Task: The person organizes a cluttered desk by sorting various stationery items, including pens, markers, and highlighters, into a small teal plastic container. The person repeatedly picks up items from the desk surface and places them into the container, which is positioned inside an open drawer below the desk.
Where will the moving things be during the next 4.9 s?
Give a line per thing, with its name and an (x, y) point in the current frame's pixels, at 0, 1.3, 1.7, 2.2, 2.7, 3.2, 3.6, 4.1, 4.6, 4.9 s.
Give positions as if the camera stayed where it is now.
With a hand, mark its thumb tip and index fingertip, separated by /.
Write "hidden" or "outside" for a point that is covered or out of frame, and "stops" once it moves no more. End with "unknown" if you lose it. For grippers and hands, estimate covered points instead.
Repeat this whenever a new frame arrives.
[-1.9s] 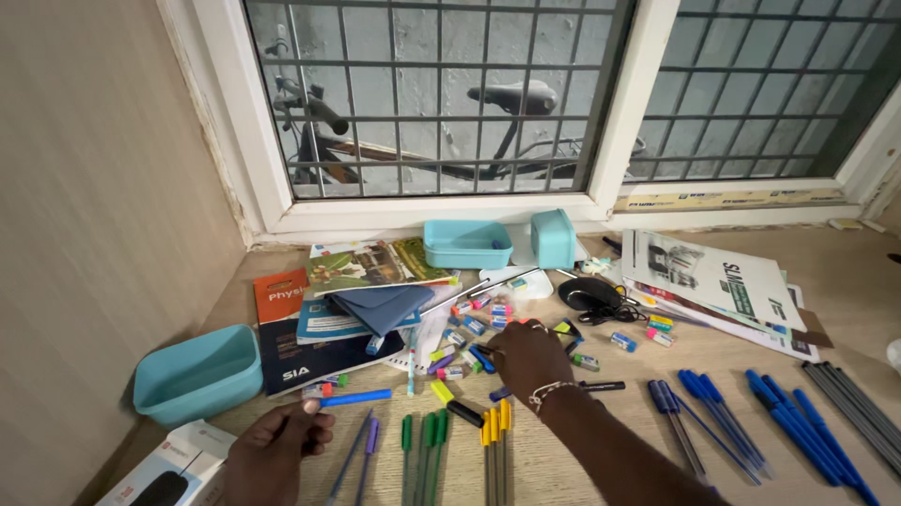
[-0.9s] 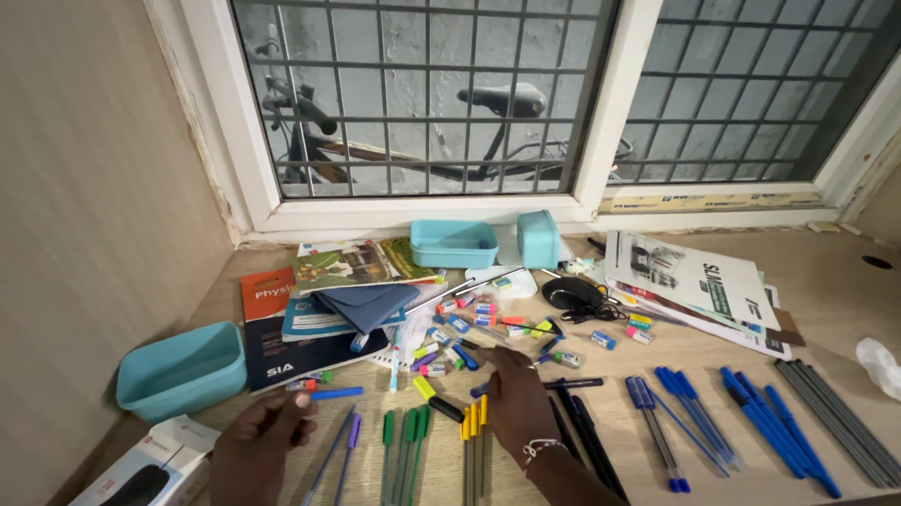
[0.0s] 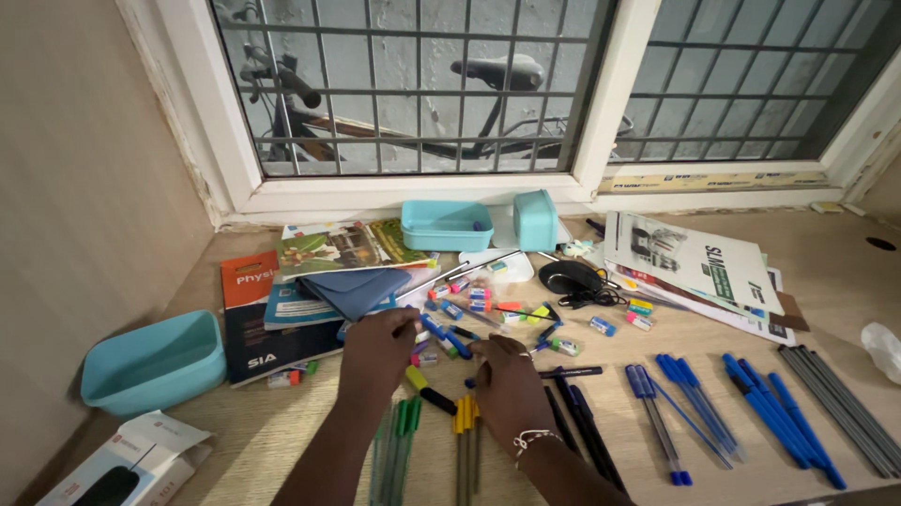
small teal plastic container: (153, 361) (153, 361) (153, 361) (154, 358) (153, 353) (151, 424) (144, 366) (171, 332) stops
navy and orange SIA physics book: (268, 320) (261, 324) (260, 311) (262, 323) (262, 323) (262, 323) (262, 323) (257, 314) (278, 302) (279, 304)
left hand: (417, 322)/(419, 309) (268, 389)/(238, 360) (255, 384)/(226, 339) (238, 385)/(185, 349) (221, 391)/(212, 364) (204, 492)/(201, 459) (163, 420)/(155, 376) (233, 398)/(244, 367) (276, 367)/(268, 313) (284, 374)/(277, 328)
right hand: (485, 364)/(474, 346) (486, 367)/(467, 350) (485, 366)/(468, 352) (486, 366)/(467, 350) (486, 375)/(468, 354) (477, 396)/(457, 368) (474, 379)/(466, 360) (471, 379)/(465, 368) stops

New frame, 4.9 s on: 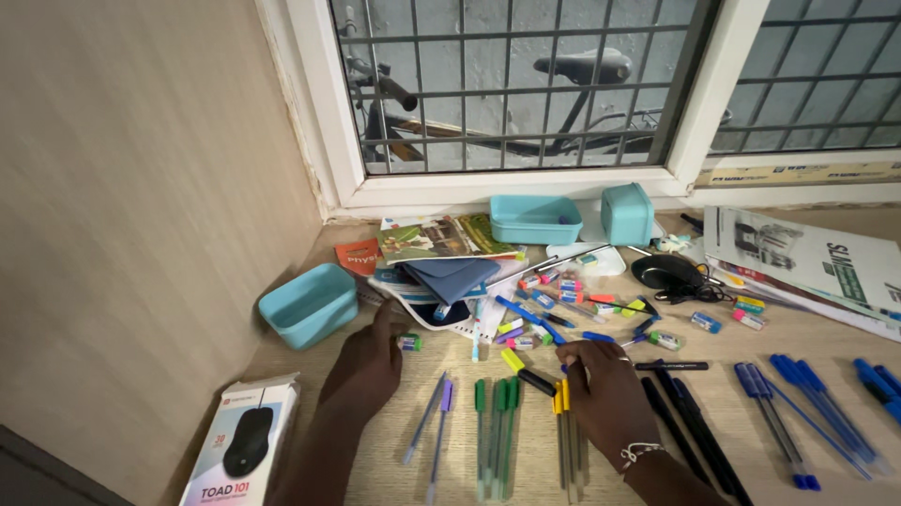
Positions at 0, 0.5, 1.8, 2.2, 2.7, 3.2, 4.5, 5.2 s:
green pen with clear barrel: (497, 432) (497, 432) (497, 432) (497, 432) (497, 432) (502, 419) (489, 423) (530, 406)
green pen cap: hidden hidden (566, 370) (579, 372) (579, 367) (585, 375) (581, 379) (577, 378)
left hand: (396, 347)/(390, 305) (393, 382)/(397, 353) (547, 389)/(554, 368) (479, 424)/(470, 415) (499, 438)/(486, 437) (502, 440)/(488, 432) (489, 437)/(470, 438) (497, 424)/(487, 418)
right hand: (570, 361)/(564, 356) (571, 362)/(563, 356) (581, 383)/(573, 359) (591, 376)/(590, 365) (591, 374)/(593, 359) (591, 389)/(590, 371) (579, 388)/(584, 375) (576, 386)/(584, 369)

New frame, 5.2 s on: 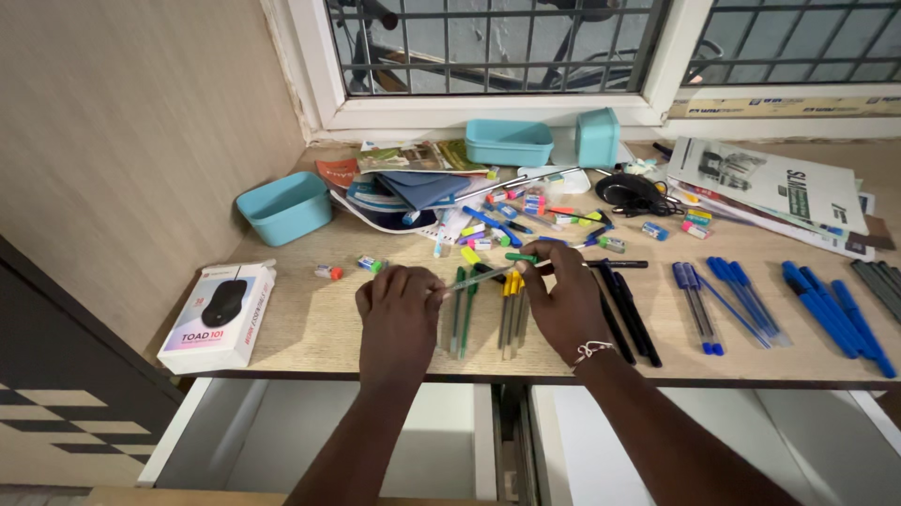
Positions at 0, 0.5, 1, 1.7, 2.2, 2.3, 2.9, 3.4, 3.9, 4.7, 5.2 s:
small teal plastic container: (284, 208) (284, 208) (284, 208) (284, 208) (284, 208) (284, 208) (284, 208) (284, 208) (284, 208) (285, 210) (334, 176)
green pen with clear barrel: (474, 278) (470, 270) (475, 270) (472, 274) (492, 270) (493, 280) (478, 296) (465, 312) stops
green pen cap: (520, 257) (524, 244) (513, 259) (498, 263) (527, 258) (523, 265) (491, 276) (472, 284) stops
left hand: (445, 293)/(437, 289) (440, 287)/(429, 284) (436, 289)/(428, 286) (442, 291)/(434, 284) (429, 302)/(414, 302) (433, 303)/(416, 302) (457, 314)/(451, 297) (452, 304)/(450, 298) (443, 300)/(443, 297) (284, 240)/(278, 229) (324, 215)/(320, 197)
right hand: (518, 265)/(527, 251) (539, 260)/(533, 241) (532, 269)/(516, 250) (528, 276)/(505, 255) (543, 260)/(526, 249) (541, 273)/(523, 261) (498, 288)/(505, 222) (493, 283)/(503, 221) (513, 271)/(516, 230) (526, 254)/(529, 233) (532, 265)/(536, 242)

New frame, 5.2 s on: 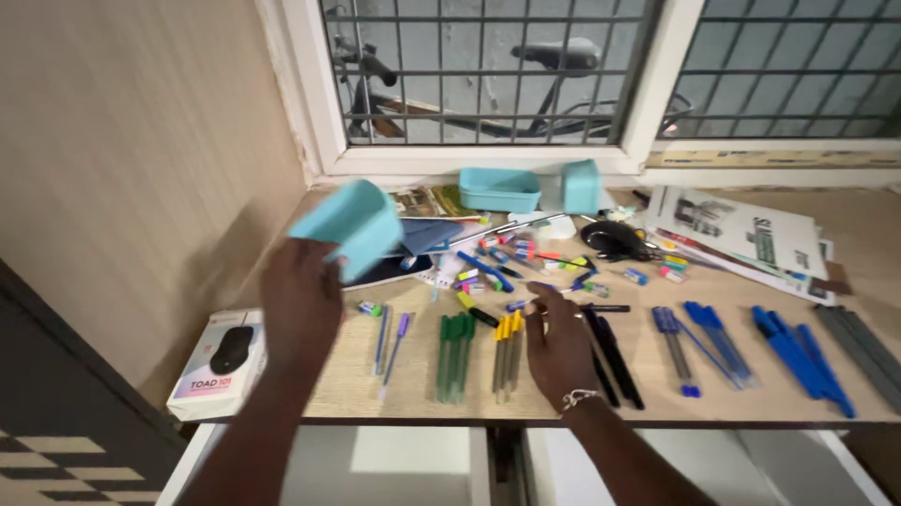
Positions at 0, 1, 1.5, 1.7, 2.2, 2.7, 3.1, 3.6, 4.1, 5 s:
small teal plastic container: (348, 229) (667, 431) (676, 490) outside outside outside outside outside outside (670, 501)
orange eraser in sleeve: (334, 315) (334, 315) (334, 315) (334, 315) (334, 315) (337, 308) (340, 303) (344, 295) (695, 438) (639, 479)
left hand: (337, 265)/(333, 249) (623, 472)/(636, 450) outside outside (631, 475)/(621, 470) (346, 326)/(356, 301) (334, 319)/(336, 310) (347, 308)/(350, 294) (680, 465)/(705, 456) outside
right hand: (529, 311)/(532, 289) (740, 499)/(760, 472) (724, 499)/(721, 479) outside/(717, 500) outside/(731, 501) outside/(721, 500) outside/(715, 494) (724, 505)/(716, 489) outside/(746, 489) outside

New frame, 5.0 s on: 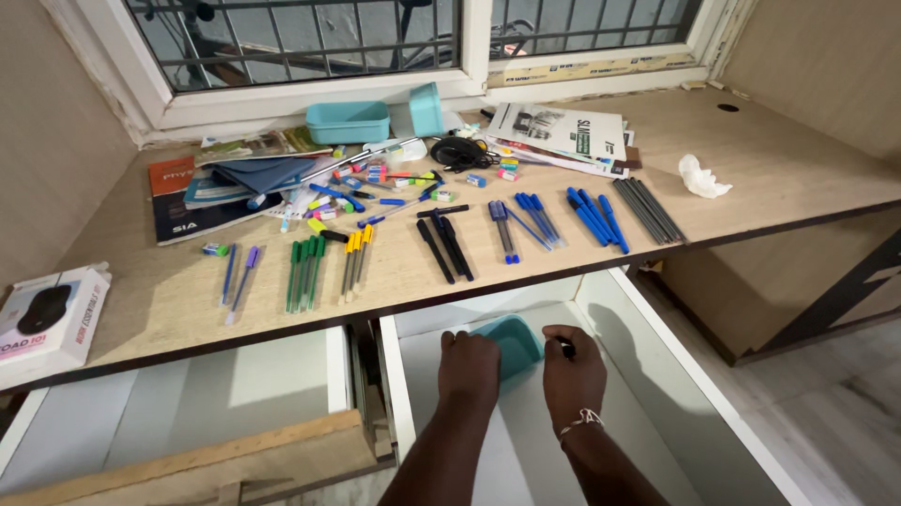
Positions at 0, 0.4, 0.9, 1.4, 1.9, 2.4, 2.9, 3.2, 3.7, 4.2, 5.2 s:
green eraser in sleeve: (215, 249) (215, 249) (215, 249) (226, 249) (176, 265) (344, 241) (508, 332) (503, 339) hidden hidden (474, 358)
left hand: (478, 365)/(483, 369) (454, 326)/(466, 324) (197, 286)/(206, 247) (211, 269)/(231, 239) (176, 268)/(175, 254) (352, 244)/(337, 224) (511, 337)/(506, 321) (473, 345)/(467, 331) (459, 346)/(465, 348) (469, 358)/(470, 342) (293, 253)/(278, 229)
right hand: (552, 343)/(546, 334) (548, 342)/(542, 334) (534, 342)/(529, 332) (541, 342)/(535, 333) (539, 341)/(534, 333) (541, 339)/(535, 330) (516, 349)/(513, 322) (507, 348)/(506, 332) (502, 369)/(490, 359) (498, 364)/(491, 353) (480, 328)/(478, 321)

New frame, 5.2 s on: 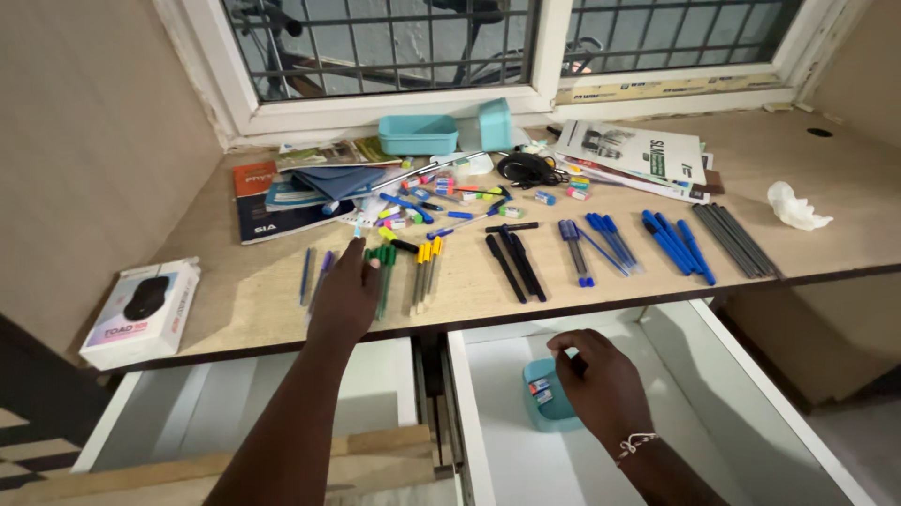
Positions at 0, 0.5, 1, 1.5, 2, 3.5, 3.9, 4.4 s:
neon yellow highlighter cap: (387, 235) (387, 235) (387, 235) (385, 233) (443, 237) (553, 371) stops
left hand: (373, 265)/(360, 240) (387, 251)/(373, 232) (388, 244)/(374, 230) (383, 237)/(374, 227) (385, 247)/(371, 229) (377, 242)/(378, 240) (377, 243)/(373, 240) (394, 255)/(386, 241)
right hand: (558, 358)/(556, 350) (495, 288)/(491, 278) (408, 235)/(409, 229) (391, 240)/(398, 235) (451, 249)/(451, 231) (565, 378)/(565, 371) (566, 369)/(561, 364) (583, 335)/(577, 323)

